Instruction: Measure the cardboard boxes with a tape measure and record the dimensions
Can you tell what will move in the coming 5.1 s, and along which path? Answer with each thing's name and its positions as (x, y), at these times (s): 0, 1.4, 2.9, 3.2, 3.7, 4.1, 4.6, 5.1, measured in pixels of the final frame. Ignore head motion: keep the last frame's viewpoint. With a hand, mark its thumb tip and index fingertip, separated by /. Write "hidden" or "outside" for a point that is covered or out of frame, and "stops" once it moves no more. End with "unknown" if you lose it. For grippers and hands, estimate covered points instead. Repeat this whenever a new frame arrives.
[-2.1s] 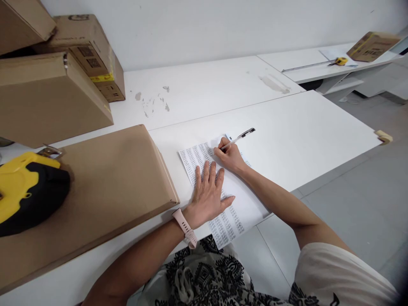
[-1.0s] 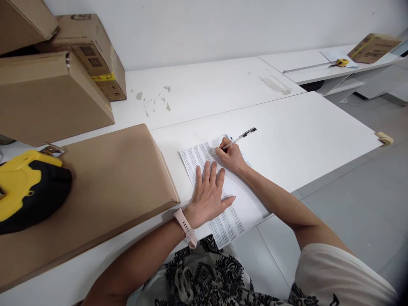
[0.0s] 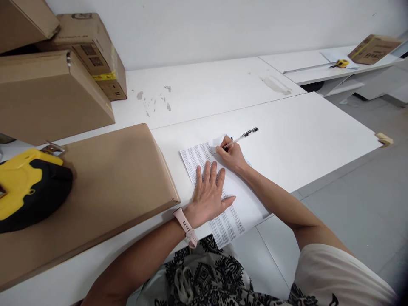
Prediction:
black and white pen: (239, 139) (201, 178) stops
yellow and black tape measure: (33, 188) (33, 188) outside outside outside outside outside outside
left hand: (236, 196)/(223, 169) (233, 220)/(234, 214) unknown
right hand: (217, 148)/(223, 151) (226, 145)/(216, 132) (138, 155)/(160, 147) (137, 166)/(156, 163) (133, 158)/(142, 157) (112, 168)/(117, 167) (111, 168)/(121, 162) (15, 109)/(41, 105)

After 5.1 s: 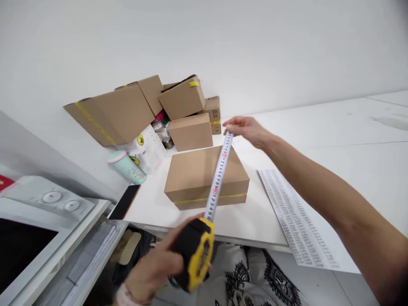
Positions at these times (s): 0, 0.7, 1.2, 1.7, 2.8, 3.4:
yellow and black tape measure: (169, 191) (222, 244) (240, 260) (169, 254) (152, 189) (206, 223)
cardboard box with yellow tape band: (205, 177) (205, 177) (205, 177) (205, 177) (211, 165) (209, 163)
right hand: (223, 128)/(224, 128) (208, 146)/(214, 150) (206, 150)/(214, 152) (250, 156)/(246, 158) (241, 153)/(247, 144) (223, 131)/(218, 133)

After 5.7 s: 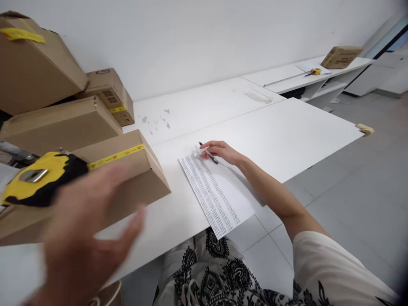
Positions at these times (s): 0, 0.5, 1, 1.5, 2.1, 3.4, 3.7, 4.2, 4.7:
black and white pen: (208, 153) (218, 147) (227, 146) stops
left hand: (142, 203)/(127, 165) (221, 187)/(213, 172) stops
right hand: (207, 150)/(201, 150) (211, 143)/(206, 147) (206, 150)/(211, 155) (207, 154)/(215, 156) (208, 155)/(213, 157) stops

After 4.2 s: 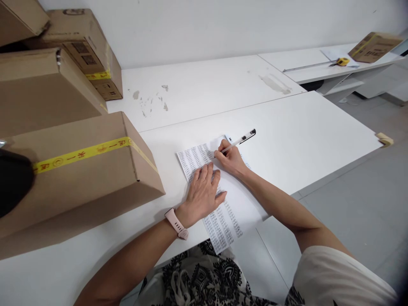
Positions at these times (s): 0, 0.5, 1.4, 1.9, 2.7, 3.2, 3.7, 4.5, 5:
black and white pen: (236, 143) (236, 144) (237, 143) (237, 142) (211, 186) stops
yellow and black tape measure: (13, 179) (13, 179) (13, 179) (13, 179) (13, 179) outside outside outside outside
cardboard box with yellow tape band: (84, 178) (84, 178) (84, 178) (84, 178) (84, 178) (84, 178) (84, 178) (76, 182) (121, 204)
right hand: (215, 153)/(221, 154) (215, 153)/(221, 154) (216, 153)/(222, 153) (217, 153)/(222, 153) (222, 148)/(209, 138) (219, 146)/(210, 132) outside (151, 196)/(159, 181) (150, 171)/(163, 171)

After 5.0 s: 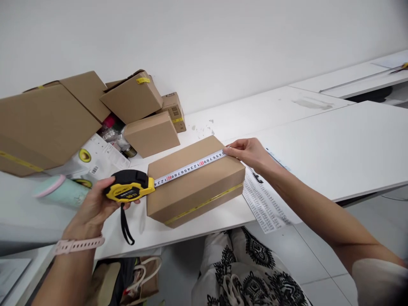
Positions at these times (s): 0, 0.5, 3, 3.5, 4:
yellow and black tape measure: (129, 186) (135, 186) hidden (272, 289) (162, 257)
right hand: (221, 149)/(225, 153) (222, 147)/(216, 146) (186, 148)/(191, 151) (183, 146)/(189, 148) (234, 164)/(230, 161)

